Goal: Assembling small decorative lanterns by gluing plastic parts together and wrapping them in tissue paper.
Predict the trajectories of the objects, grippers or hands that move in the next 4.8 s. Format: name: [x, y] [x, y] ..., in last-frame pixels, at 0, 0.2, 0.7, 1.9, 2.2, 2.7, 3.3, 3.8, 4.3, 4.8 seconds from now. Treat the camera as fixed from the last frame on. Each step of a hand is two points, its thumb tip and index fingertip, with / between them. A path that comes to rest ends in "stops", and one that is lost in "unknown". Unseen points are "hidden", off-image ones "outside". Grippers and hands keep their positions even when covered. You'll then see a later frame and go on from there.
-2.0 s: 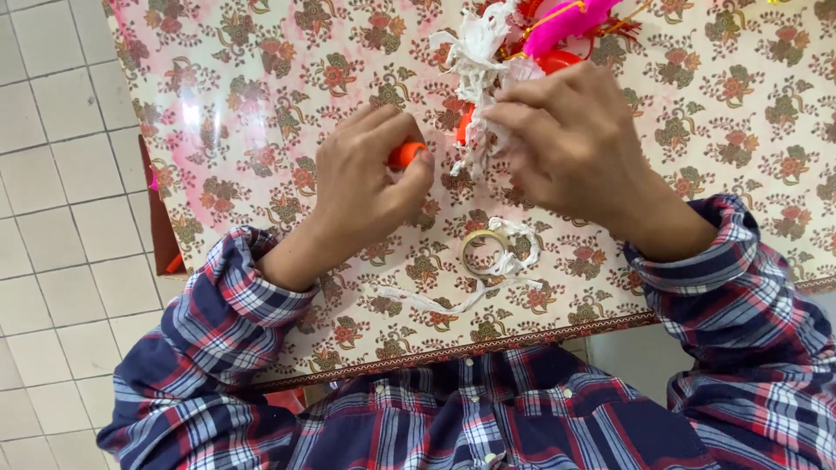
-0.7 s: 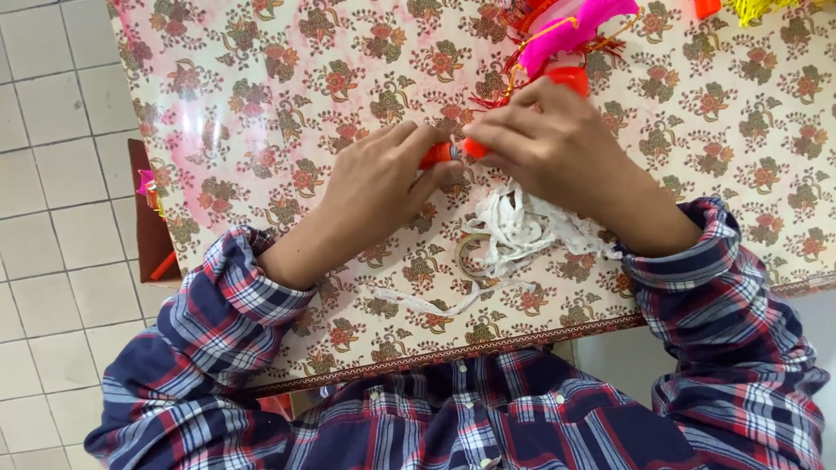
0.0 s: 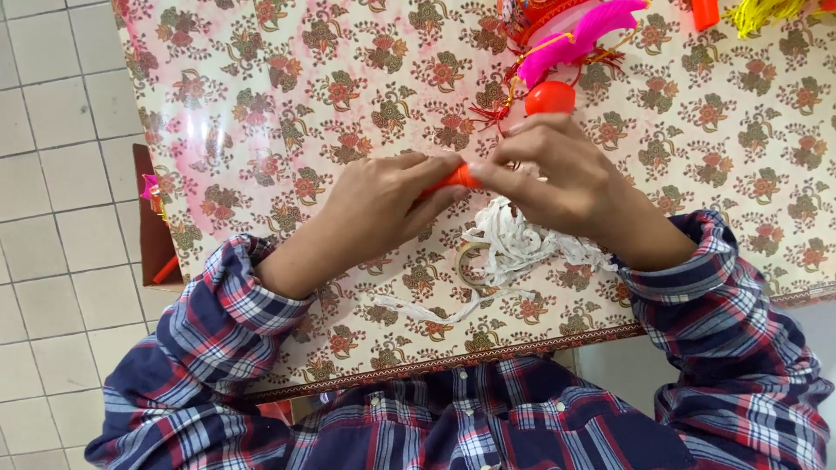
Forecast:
red lantern with pink roof: [562, 29] [562, 29] [562, 29] [562, 29] [562, 29] [562, 29] [562, 29] [469, 132] [528, 91] [503, 100]
orange handle tube: [438, 183] [442, 185] [443, 167] [431, 171] [425, 165] [425, 170] [454, 186] [361, 130] [383, 98] [400, 102]
orange handle cap on wire: [469, 175] [478, 177] [488, 164] [483, 163] [484, 159] [482, 163] [481, 190] [364, 127] [393, 53] [415, 68]
left hand: [462, 195]/[462, 167] [460, 195]/[462, 161] [450, 183]/[457, 146] [459, 185]/[431, 154] [441, 176]/[431, 154] [436, 177]/[425, 160] [449, 164]/[438, 174] [373, 151]/[383, 114] [388, 118]/[401, 84] [399, 118]/[418, 102]
right hand: [483, 181]/[478, 167] [485, 177]/[479, 165] [483, 170]/[489, 152] [485, 164]/[483, 150] [480, 156]/[481, 145] [483, 163]/[483, 155] [484, 167]/[484, 176] [603, 117]/[604, 40] [561, 99]/[530, 56] [534, 105]/[529, 64]

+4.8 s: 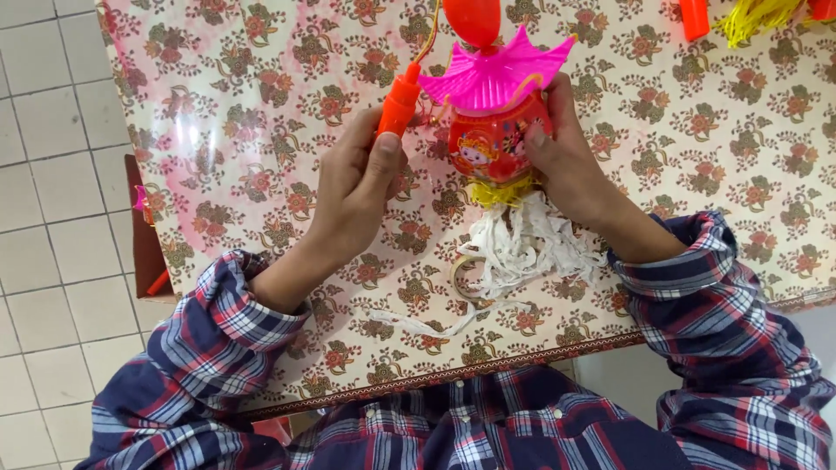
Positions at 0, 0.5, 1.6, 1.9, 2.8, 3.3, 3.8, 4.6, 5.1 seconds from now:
red lantern with pink roof: [496, 115] [479, 108] [543, 50] [543, 43] [570, 69] stops
orange handle tube: [392, 120] [382, 137] [368, 123] [388, 150] [444, 185] [438, 179] [415, 158] [440, 186] [439, 190]
orange handle cap on wire: [406, 86] [395, 88] [382, 84] [422, 115] [473, 184] [478, 176] [460, 144] [475, 182] [476, 188]
tattered white cloth: [525, 245] [525, 245] [525, 245] [525, 245] [525, 245] [525, 245] [511, 247] [501, 217] [501, 217]
left hand: [392, 137]/[410, 118] [380, 133]/[408, 117] [387, 124]/[383, 111] [416, 154]/[406, 139] [441, 191]/[446, 164] [451, 189]/[437, 163] [427, 165]/[418, 139] [460, 196]/[441, 171] [456, 201]/[441, 169]
right hand: [527, 120]/[521, 78] [486, 170]/[508, 76] [556, 92]/[582, 21] [583, 82]/outside [467, 178]/[470, 166] [464, 188]/[480, 161] [478, 239]/[477, 219] [465, 191]/[474, 168] [466, 192]/[474, 171]

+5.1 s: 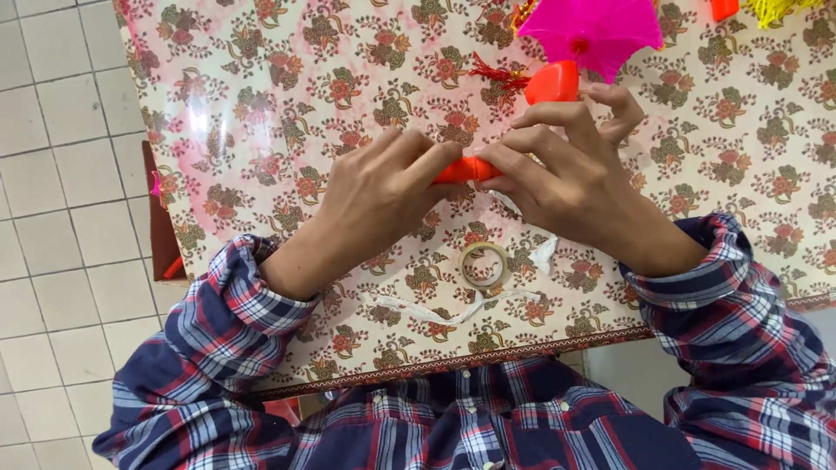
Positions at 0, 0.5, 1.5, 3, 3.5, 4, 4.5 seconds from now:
orange handle tube: [448, 172] [448, 178] [454, 182] [401, 127] [455, 163] [424, 164] [400, 117]
blue and white battery: hidden hidden hidden [501, 228] [482, 263] stops
left hand: [465, 185]/[450, 151] [468, 199]/[457, 153] [449, 173]/[464, 168] [419, 125]/[419, 115] [468, 161]/[451, 147] [477, 164]/[470, 175] [383, 125]/[401, 124]
right hand: [475, 174]/[484, 153] [474, 178]/[482, 155] [475, 173]/[474, 163] [519, 213]/[521, 202] [490, 194]/[476, 157] [483, 203]/[465, 178] [521, 244]/[521, 250]

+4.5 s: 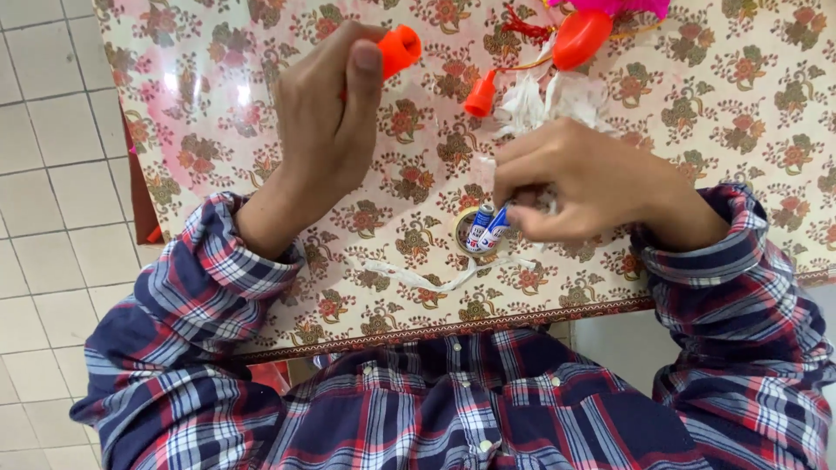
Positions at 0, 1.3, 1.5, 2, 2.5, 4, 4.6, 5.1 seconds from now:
orange handle tube: [389, 55] [428, 120] [420, 119] [423, 139] [420, 135] [436, 135] [433, 132] [429, 131]
orange handle cap on wire: [481, 95] [477, 115] [479, 109] [481, 125] [478, 126] [497, 125] stops
left hand: [367, 58]/[391, 67] [454, 128]/[443, 102] [459, 130]/[441, 95] [461, 155]/[454, 114] [460, 151]/[452, 119] [464, 144]/[444, 114] [469, 151]/[440, 104] [471, 155]/[437, 102]
right hand: [517, 209]/[516, 215] [482, 113]/[480, 93] [486, 119]/[484, 92] [494, 138]/[491, 128] [483, 149]/[490, 113] [485, 146]/[491, 109] [483, 141]/[494, 109] [484, 139]/[495, 105]

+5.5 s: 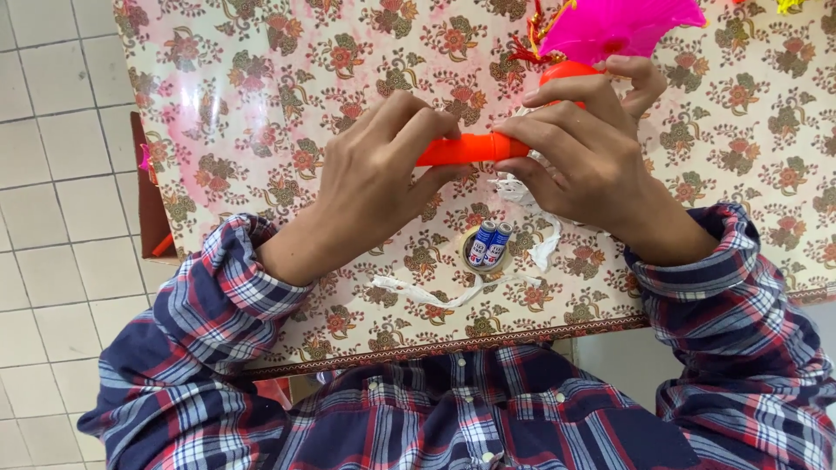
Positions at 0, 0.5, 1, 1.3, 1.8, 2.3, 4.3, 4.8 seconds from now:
red lantern with pink roof: [614, 26] [614, 26] [614, 26] [614, 26] [614, 26] [556, 26] hidden hidden
orange handle tube: [441, 153] [441, 155] [446, 156] [458, 164] [456, 157] [357, 75] hidden hidden
orange handle cap on wire: [508, 146] [505, 149] [502, 153] [506, 159] [518, 153] [369, 33] hidden hidden
tattered white cloth: [520, 188] [520, 188] [520, 188] [520, 188] [520, 188] [520, 188] [490, 236] [573, 110]
left hand: [469, 162]/[444, 130] [474, 163]/[442, 133] [474, 155]/[445, 134] [474, 144]/[450, 143] [470, 139]/[475, 127] [391, 88]/[375, 68] unknown
right hand: [492, 158]/[501, 130] [487, 159]/[500, 137] [485, 165]/[498, 138] [487, 172]/[501, 147] [495, 169]/[509, 144] [631, 30]/outside [516, 236]/[494, 214] [631, 60]/[614, 57]

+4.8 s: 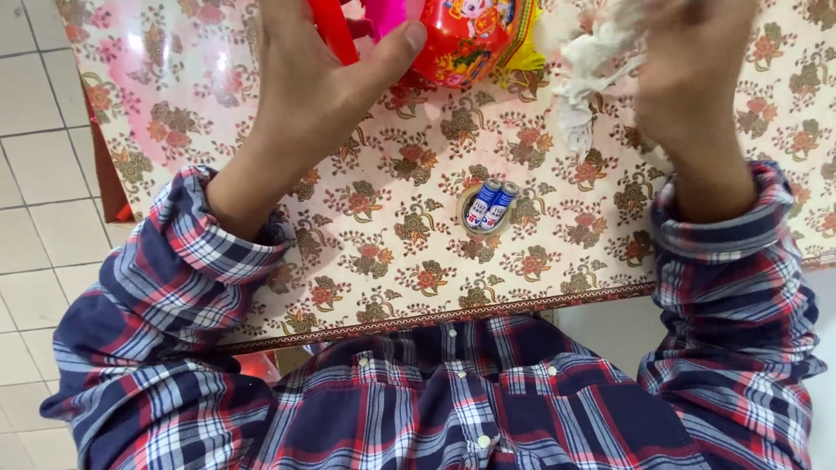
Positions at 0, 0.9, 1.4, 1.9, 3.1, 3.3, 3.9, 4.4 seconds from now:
red lantern with pink roof: hidden [474, 59] [485, 61] [463, 47] [466, 56] [465, 53] [467, 58] [466, 39]
tattered white cloth: [594, 59] [612, 32] [642, 70] [525, 67] [533, 57] [538, 48] [535, 34] [491, 99]
right hand: outside [597, 24]/[597, 16] [644, 70]/[633, 24] [543, 98]/[548, 14] [520, 53]/[505, 1] [520, 78]/[516, 7] [515, 82]/outside [464, 122]/[512, 64]

